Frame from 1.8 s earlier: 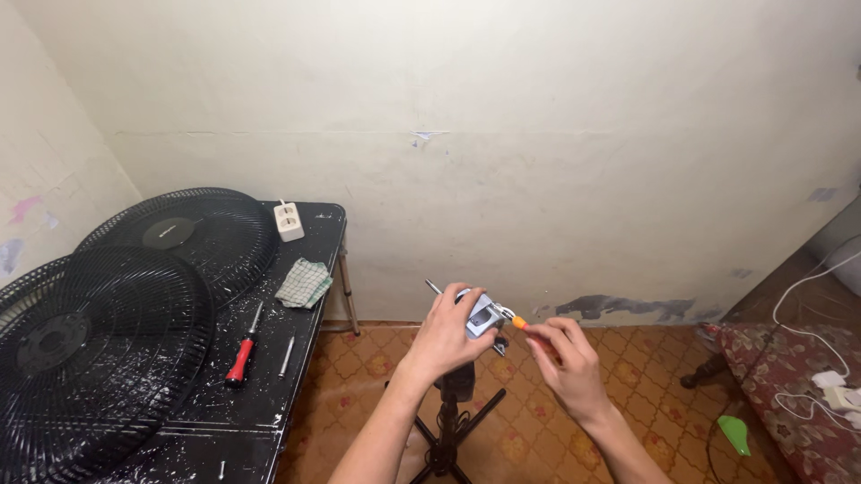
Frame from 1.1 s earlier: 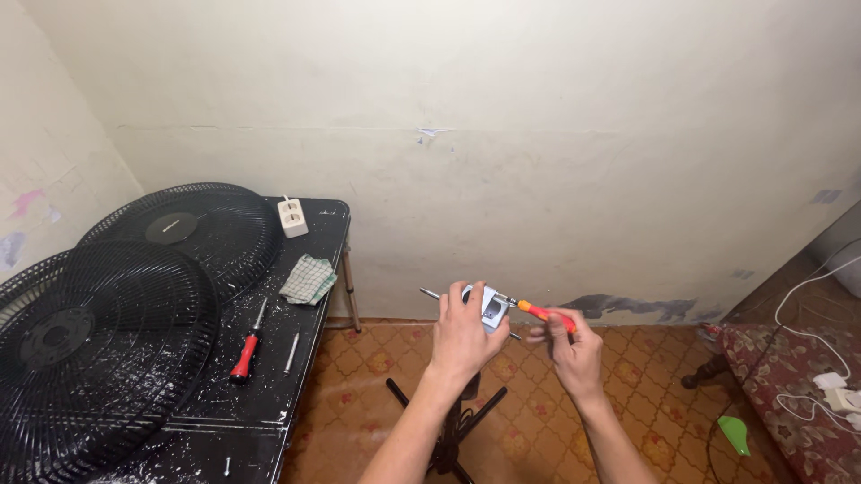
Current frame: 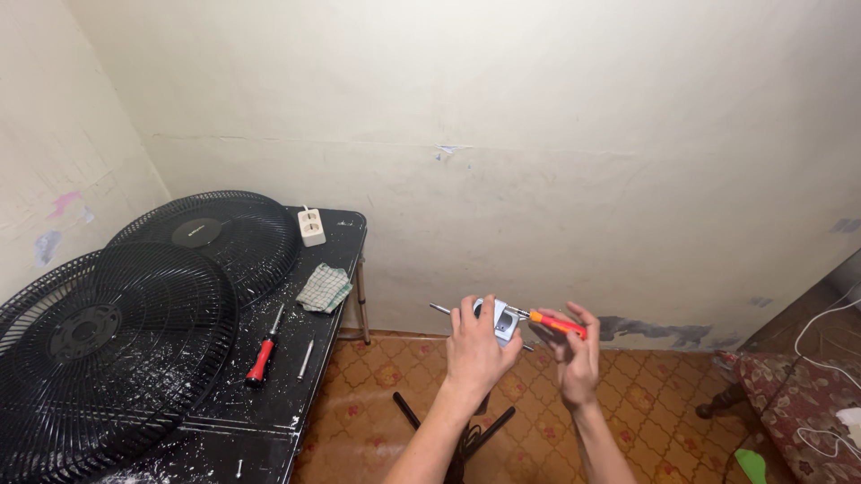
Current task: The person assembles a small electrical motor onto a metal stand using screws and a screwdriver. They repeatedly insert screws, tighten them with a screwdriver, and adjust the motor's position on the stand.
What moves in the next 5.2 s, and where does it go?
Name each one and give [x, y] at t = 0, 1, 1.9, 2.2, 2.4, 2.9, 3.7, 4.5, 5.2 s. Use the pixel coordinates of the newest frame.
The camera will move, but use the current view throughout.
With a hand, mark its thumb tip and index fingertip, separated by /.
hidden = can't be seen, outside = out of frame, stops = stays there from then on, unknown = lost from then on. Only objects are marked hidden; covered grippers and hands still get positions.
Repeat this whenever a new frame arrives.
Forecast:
orange and red screwdriver: [552, 321] [542, 339] [565, 338] [548, 340] [542, 341] [533, 348] [468, 379] [270, 383] [277, 369]
silver fan motor: [498, 321] [488, 322] [484, 338] stops
left hand: [515, 334]/[489, 296] [505, 311]/[489, 301] [506, 321]/[502, 309] [503, 327]/[503, 310] [508, 337]/[505, 312] [507, 331]/[504, 305] [463, 384]/[457, 374] [273, 386]/[267, 377] [284, 374]/[273, 369]
right hand: [576, 329]/[569, 305] [545, 357]/[556, 333] [564, 353]/[555, 358] [547, 354]/[541, 359] [540, 352]/[536, 359] [533, 356]/[524, 359] [463, 396]/[469, 376] [429, 424]/[426, 409] [434, 416]/[431, 404]

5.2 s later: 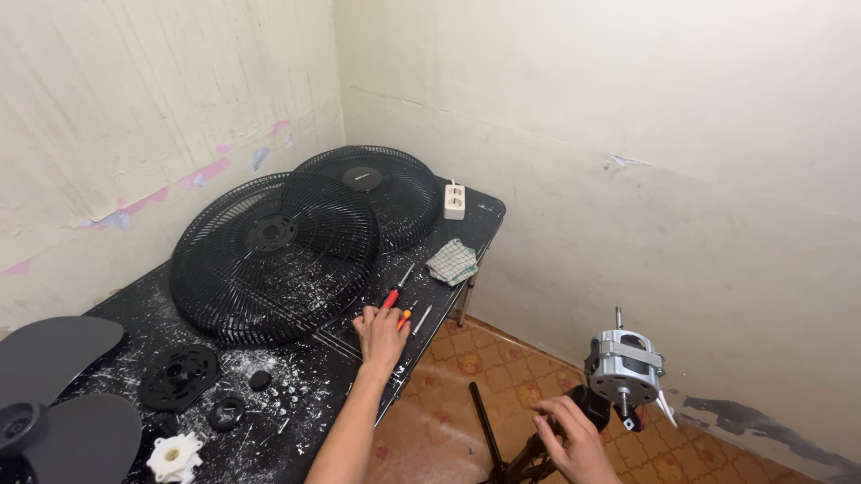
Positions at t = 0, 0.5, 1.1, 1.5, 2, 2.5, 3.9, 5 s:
small silver screw: hidden hidden hidden hidden [565, 409] [631, 435] hidden [614, 456]
left hand: [409, 324]/[401, 316] [363, 351]/[358, 349] [347, 394]/[346, 390] [397, 364]/[402, 356] [557, 407]/[568, 377] [585, 392]/[623, 377] [614, 418]/[639, 417] [610, 444]/[598, 449]
right hand: [538, 420]/[538, 407] [493, 407]/[491, 393] [464, 420]/[463, 405] [479, 414]/[477, 399] [572, 413]/[571, 400] [643, 445]/[639, 438] [626, 450]/[637, 434] [621, 462]/[618, 452]

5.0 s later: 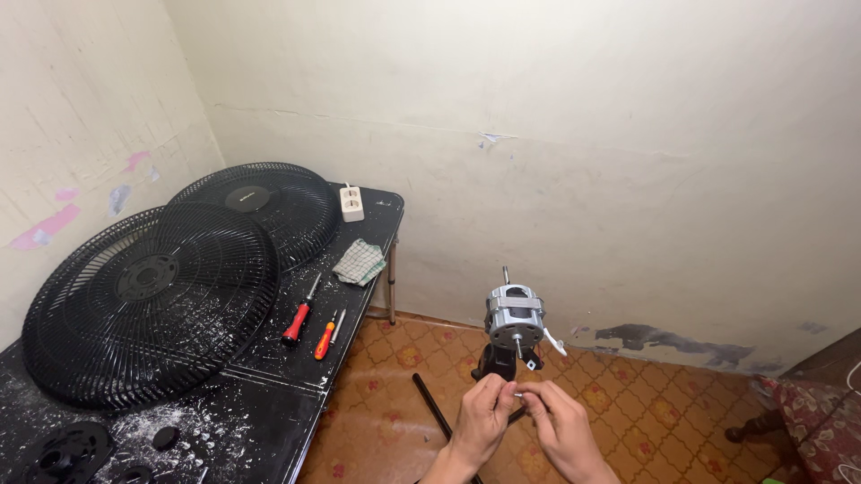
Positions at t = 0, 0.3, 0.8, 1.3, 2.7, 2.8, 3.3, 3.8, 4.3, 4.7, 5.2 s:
silver fan motor: [514, 316] [514, 316] [514, 316] [514, 316] [532, 307] stops
small silver screw: [518, 394] [518, 396] [517, 399] [538, 366] [534, 350] [535, 348] [530, 342] [532, 340] [534, 338] hidden hidden
left hand: [514, 385]/[507, 392] [519, 387]/[510, 397] [507, 379]/[502, 411] [452, 308]/[471, 317] [495, 332]/[504, 340] [497, 332]/[505, 342] [499, 332]/[507, 344] [502, 332]/[509, 342] [498, 331]/[506, 337] [496, 329]/[504, 335] [494, 328]/[502, 329]
right hand: [528, 397]/[524, 390] [527, 397]/[524, 405] [539, 420]/[528, 400] [543, 374]/[539, 369] [539, 358]/[542, 353] [537, 351]/[539, 346] [538, 347]/[538, 343] [538, 342]/[542, 341] [537, 342]/[535, 336] [532, 344]/[530, 338] [530, 343]/[530, 339]

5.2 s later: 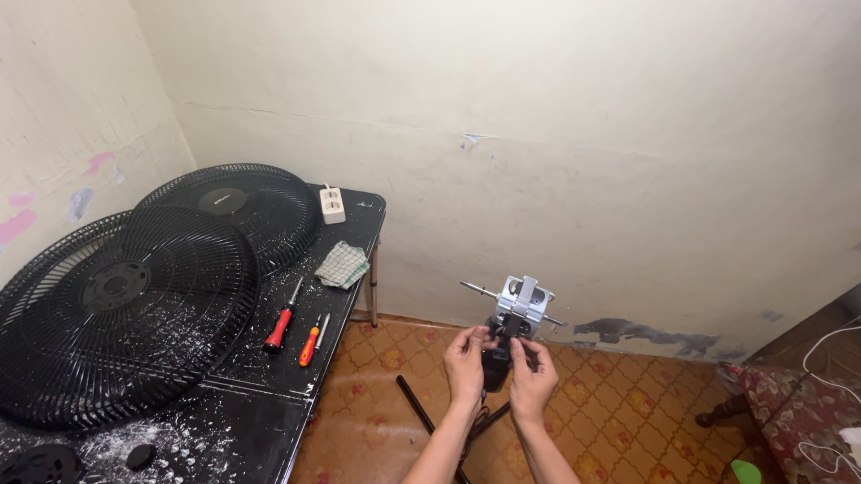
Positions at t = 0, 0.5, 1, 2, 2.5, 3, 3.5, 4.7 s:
left hand: [480, 329]/[488, 329] [489, 333]/[489, 325] [491, 329]/[490, 326] [495, 327]/[497, 326] [496, 337]/[496, 331] [491, 334]/[497, 332] [493, 330]/[494, 332] [313, 350]/[298, 336]

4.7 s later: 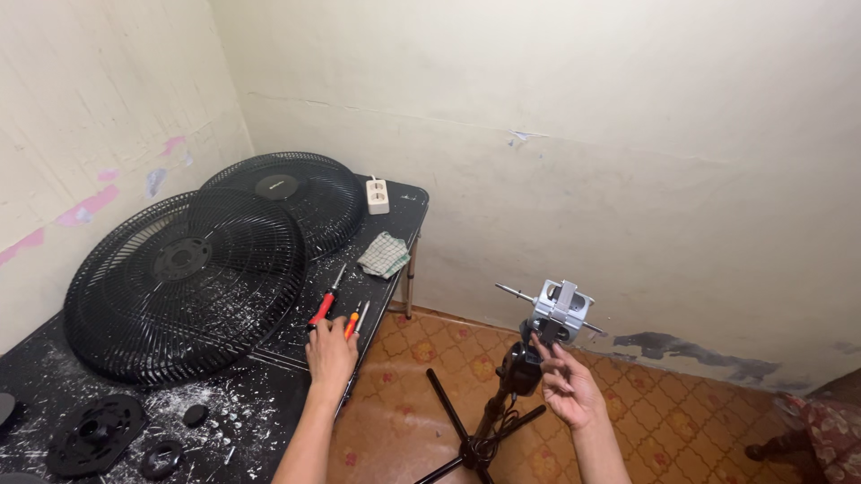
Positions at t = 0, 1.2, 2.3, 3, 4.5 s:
orange and red screwdriver: [352, 323] [435, 314] [522, 324] [523, 324] [524, 331]
left hand: [357, 335]/[344, 319] [444, 322]/[454, 316] [528, 337]/[531, 333] [528, 336]/[531, 332] [518, 335]/[526, 335]
right hand: [562, 348]/[544, 342] [559, 343]/[535, 333] [563, 345]/[544, 338] [566, 353]/[559, 347] [526, 355]/[535, 334]

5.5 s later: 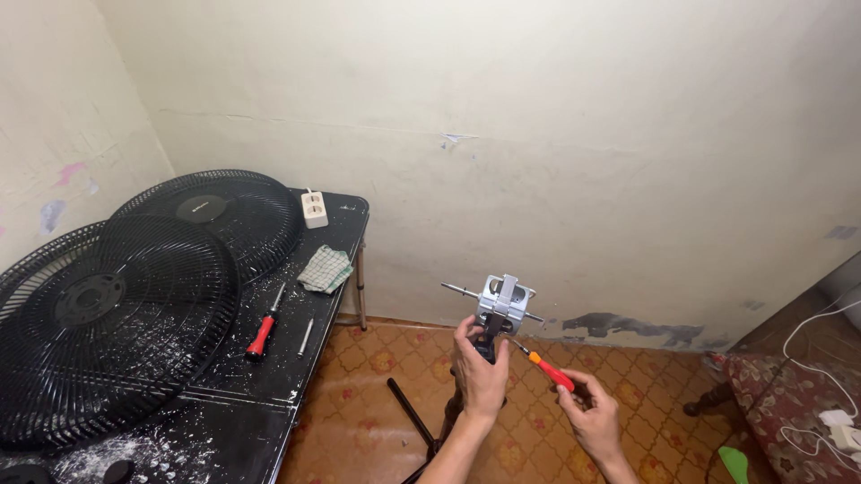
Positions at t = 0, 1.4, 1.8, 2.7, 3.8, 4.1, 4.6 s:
orange and red screwdriver: [548, 368] [540, 356] [537, 358] [536, 365] [530, 352] [538, 351] [546, 349]
right hand: [562, 390]/[564, 373] [555, 375]/[555, 356] [555, 374]/[551, 354] [547, 382]/[545, 365] [532, 356]/[528, 343] [536, 362]/[542, 340] [558, 351]/[551, 341]

